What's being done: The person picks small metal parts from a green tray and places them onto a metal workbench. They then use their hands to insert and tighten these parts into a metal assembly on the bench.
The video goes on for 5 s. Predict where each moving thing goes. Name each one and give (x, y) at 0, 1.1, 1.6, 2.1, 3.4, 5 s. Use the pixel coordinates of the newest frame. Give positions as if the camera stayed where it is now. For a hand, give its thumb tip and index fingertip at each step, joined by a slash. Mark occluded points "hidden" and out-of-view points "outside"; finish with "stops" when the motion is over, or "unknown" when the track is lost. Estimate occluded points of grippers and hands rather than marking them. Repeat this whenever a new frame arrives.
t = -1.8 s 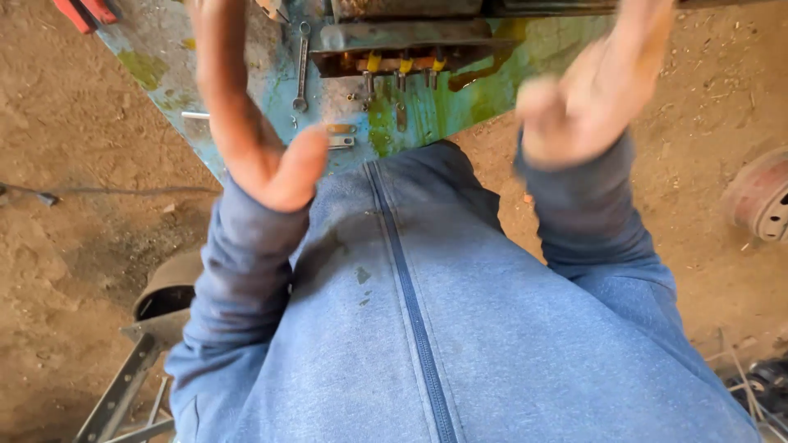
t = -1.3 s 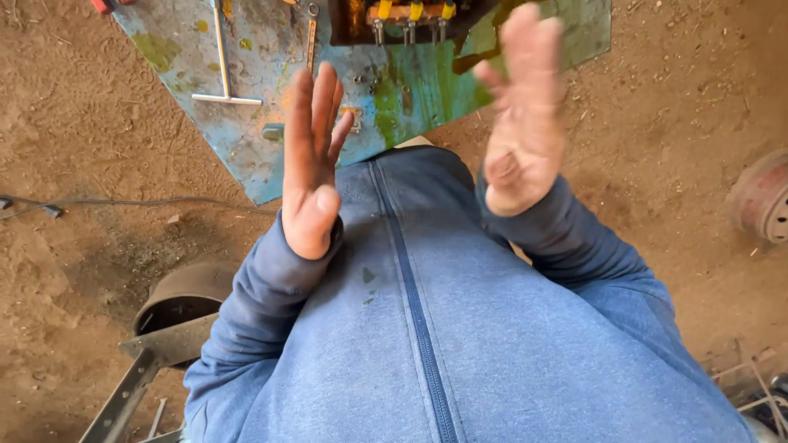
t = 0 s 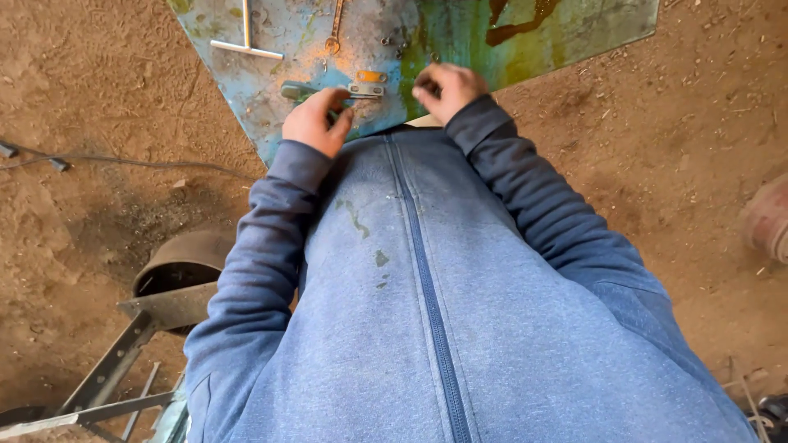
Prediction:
dark metal link plate: (426, 86) (453, 73) (489, 12) hidden hidden hidden
brass link plate: (369, 76) (369, 76) (370, 101) (385, 92) hidden hidden
left hand: (349, 111)/(344, 95) (341, 109)/(347, 96) (375, 102)/(370, 95) (395, 86)/(391, 75) (395, 73)/outside (431, 88)/(414, 10)
right hand: (414, 92)/(419, 85) (432, 69)/(443, 56) outside outside (402, 0)/outside unknown

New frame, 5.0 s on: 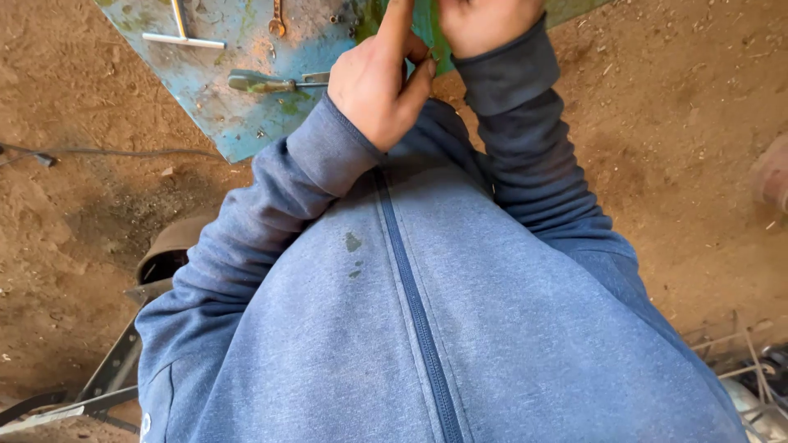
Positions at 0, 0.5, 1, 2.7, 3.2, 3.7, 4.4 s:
left hand: (427, 69)/outside (410, 53)/(401, 15) (412, 52)/outside unknown

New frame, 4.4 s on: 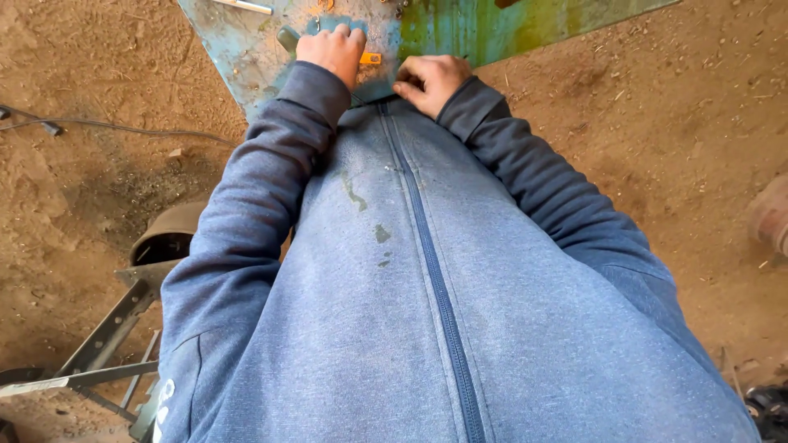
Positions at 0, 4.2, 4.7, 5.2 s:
right hand: (395, 87)/(405, 78) (414, 69)/(418, 61) (426, 61)/(426, 50) (468, 170)/(461, 161)

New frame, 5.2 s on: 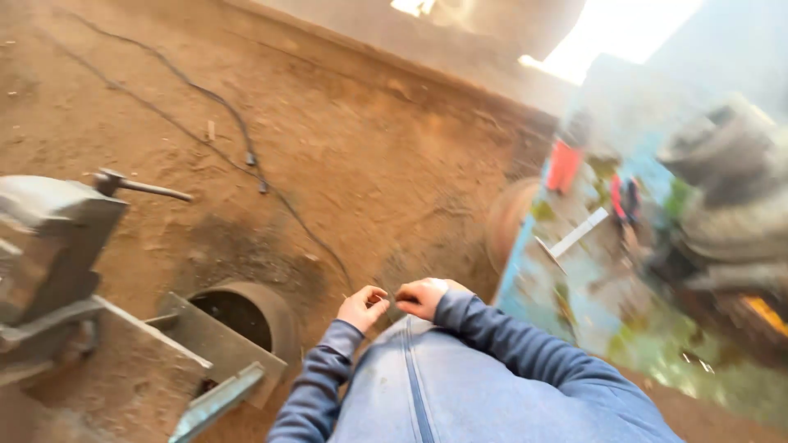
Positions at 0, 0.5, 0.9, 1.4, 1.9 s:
left hand: (389, 303)/(385, 297) (355, 316)/(355, 309) (340, 227)/(341, 229) (345, 143)/(346, 143) (350, 166)/(354, 164)
right hand: (400, 307)/(400, 301) (397, 296)/(400, 288) (429, 211)/(434, 200) (447, 223)/(457, 216) (445, 240)/(455, 232)

